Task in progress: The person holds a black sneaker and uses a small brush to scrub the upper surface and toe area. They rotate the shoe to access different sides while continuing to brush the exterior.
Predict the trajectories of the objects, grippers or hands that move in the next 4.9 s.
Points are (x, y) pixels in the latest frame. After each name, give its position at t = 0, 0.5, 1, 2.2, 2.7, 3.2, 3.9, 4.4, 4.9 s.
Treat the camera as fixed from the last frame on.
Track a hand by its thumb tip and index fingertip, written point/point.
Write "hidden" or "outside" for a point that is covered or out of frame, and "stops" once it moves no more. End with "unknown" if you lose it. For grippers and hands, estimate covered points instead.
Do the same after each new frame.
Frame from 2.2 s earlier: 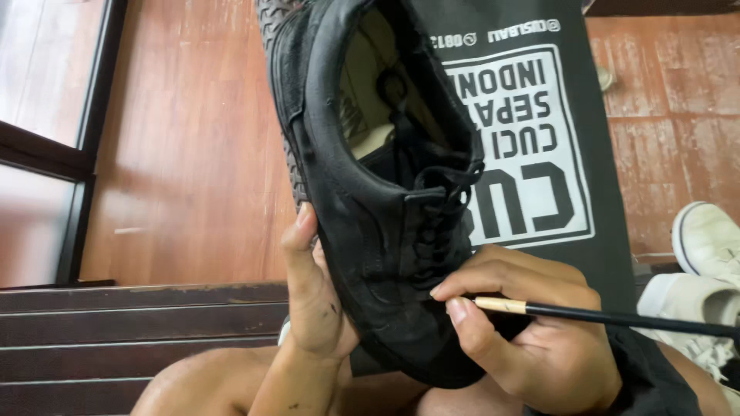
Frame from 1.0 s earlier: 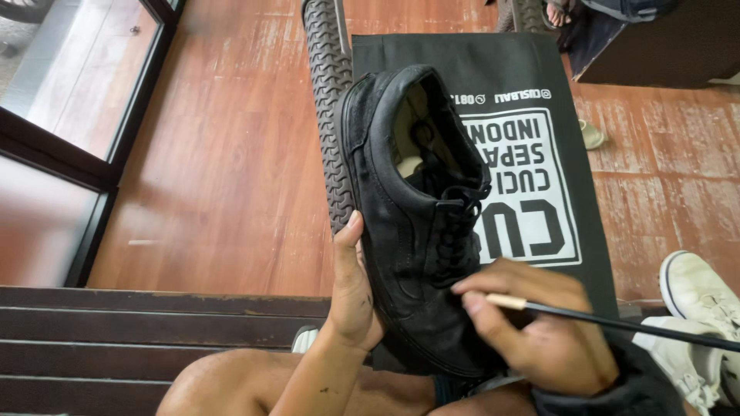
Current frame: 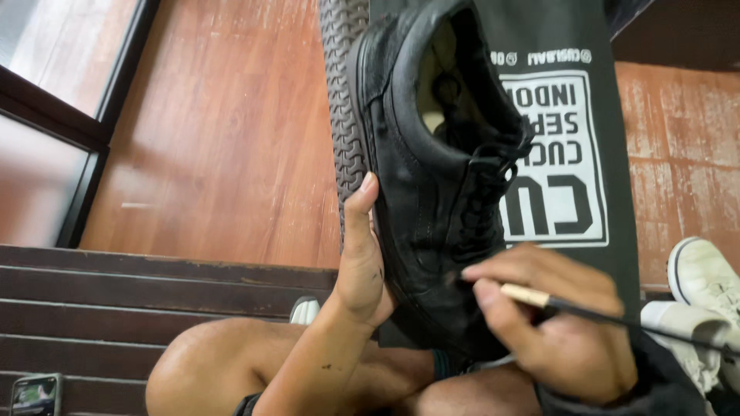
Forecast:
thin black-handled paintbrush: (595, 314) (621, 297) (630, 322) (638, 285) (640, 258) (627, 324) (607, 331) (615, 313) (610, 330)
right hand: (486, 282)/(470, 281) (509, 268)/(497, 272) (527, 273)/(514, 269) (536, 248)/(525, 244) (540, 238)/(523, 240) (518, 283)/(507, 263) (491, 294)/(475, 282) (489, 292)/(478, 285) (479, 300)/(468, 291)

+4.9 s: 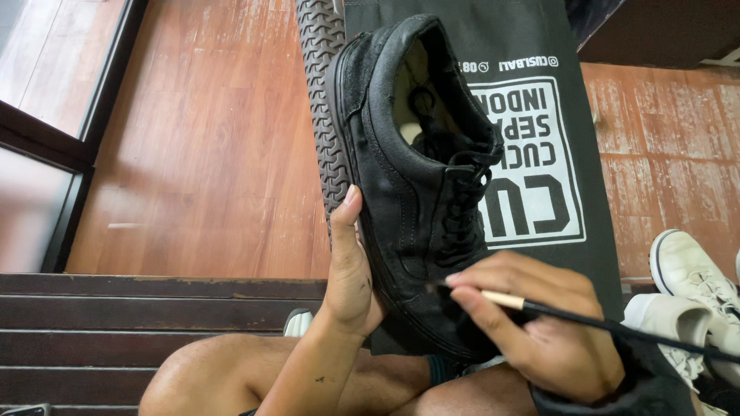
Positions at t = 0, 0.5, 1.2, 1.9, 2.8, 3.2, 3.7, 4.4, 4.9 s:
thin black-handled paintbrush: (584, 320) (586, 323) (597, 292) (601, 307) (593, 354) (595, 348) (598, 342) (599, 335) (641, 275)
right hand: (461, 299)/(450, 291) (466, 297)/(455, 294) (466, 278)/(458, 276) (469, 298)/(458, 294) (459, 332)/(459, 329) (458, 336)/(465, 339) (474, 346)/(469, 330) (483, 344)/(474, 334) (509, 282)/(508, 294)

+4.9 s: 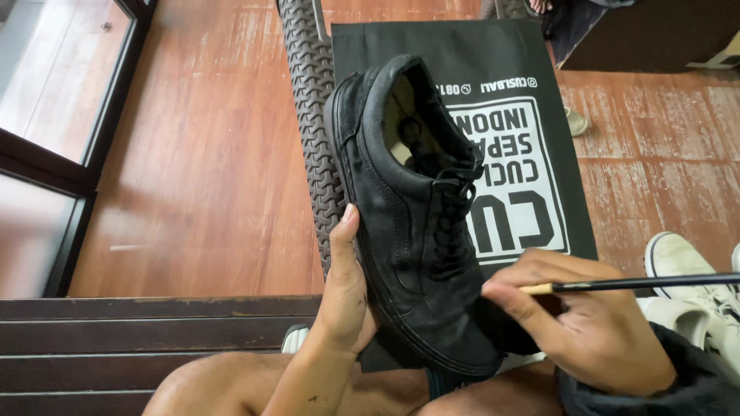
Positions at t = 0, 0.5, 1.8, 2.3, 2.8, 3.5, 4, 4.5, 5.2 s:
thin black-handled paintbrush: (613, 284) (561, 340) (557, 324) (605, 340) (587, 306) (622, 309) (591, 301) (627, 291) (620, 308)
right hand: (489, 296)/(491, 306) (452, 324)/(439, 317) (443, 312)/(428, 314) (463, 304)/(440, 302) (455, 288)/(441, 283) (473, 288)/(457, 285) (461, 314)/(448, 312) (485, 293)/(479, 300) (483, 316)/(471, 317)

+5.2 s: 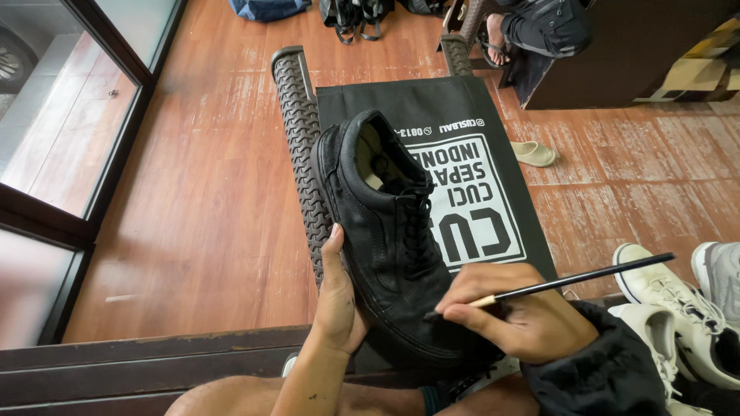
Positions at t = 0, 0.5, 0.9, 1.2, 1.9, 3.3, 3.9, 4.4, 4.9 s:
thin black-handled paintbrush: (549, 285) (549, 260) (562, 262) (559, 266) (560, 263) (562, 248) (545, 237) (562, 255) (545, 246)
right hand: (448, 303)/(441, 309) (458, 277)/(460, 288) (459, 288)/(458, 300) (459, 299)/(457, 310) (463, 292)/(463, 305) (468, 277)/(465, 290) (464, 266)/(461, 277) (466, 282)/(463, 295) (457, 276)/(457, 287)

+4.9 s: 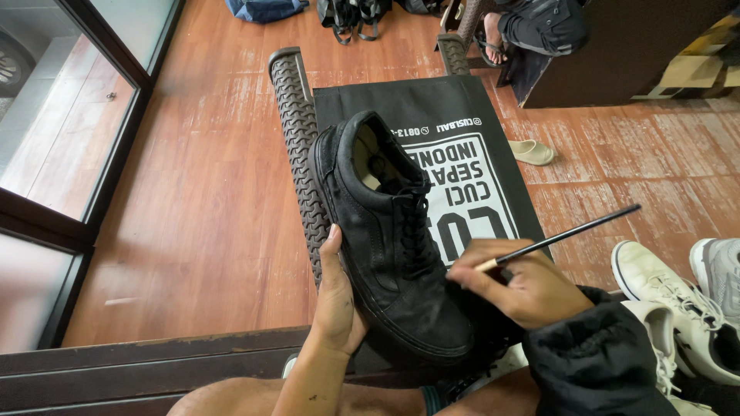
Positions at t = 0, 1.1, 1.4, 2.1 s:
thin black-handled paintbrush: (541, 244) (536, 281) (535, 287) (495, 300)
right hand: (455, 274)/(455, 285) (434, 287)/(425, 284) (424, 293)/(418, 296) (418, 299)/(405, 298)

